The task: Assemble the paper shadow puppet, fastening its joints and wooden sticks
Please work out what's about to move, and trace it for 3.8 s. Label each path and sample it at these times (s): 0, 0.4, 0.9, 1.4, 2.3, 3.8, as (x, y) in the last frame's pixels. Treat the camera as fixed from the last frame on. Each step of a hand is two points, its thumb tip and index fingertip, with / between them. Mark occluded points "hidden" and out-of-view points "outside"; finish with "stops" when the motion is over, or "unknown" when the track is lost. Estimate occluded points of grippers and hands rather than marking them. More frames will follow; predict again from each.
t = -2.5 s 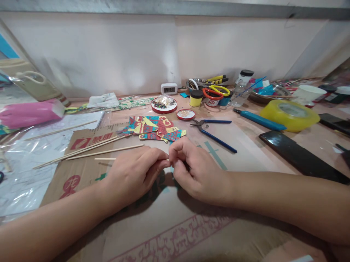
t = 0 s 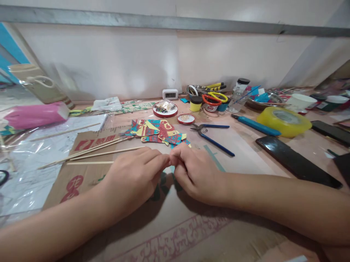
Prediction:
thin wooden stick: (110, 162) (108, 154) (106, 157) (123, 157) stops
black smartphone: (296, 161) (296, 161) (296, 161) (311, 167) (254, 177) (238, 199)
left hand: (163, 162)/(165, 166) (163, 157)/(170, 152) (164, 151)/(165, 149) (166, 157)/(164, 158) (166, 157)/(165, 159) (169, 158)/(164, 158)
right hand: (176, 165)/(173, 166) (174, 157)/(173, 150) (169, 149)/(168, 145) (270, 147)/(265, 136) (250, 182)/(246, 153) (267, 196)/(258, 192)

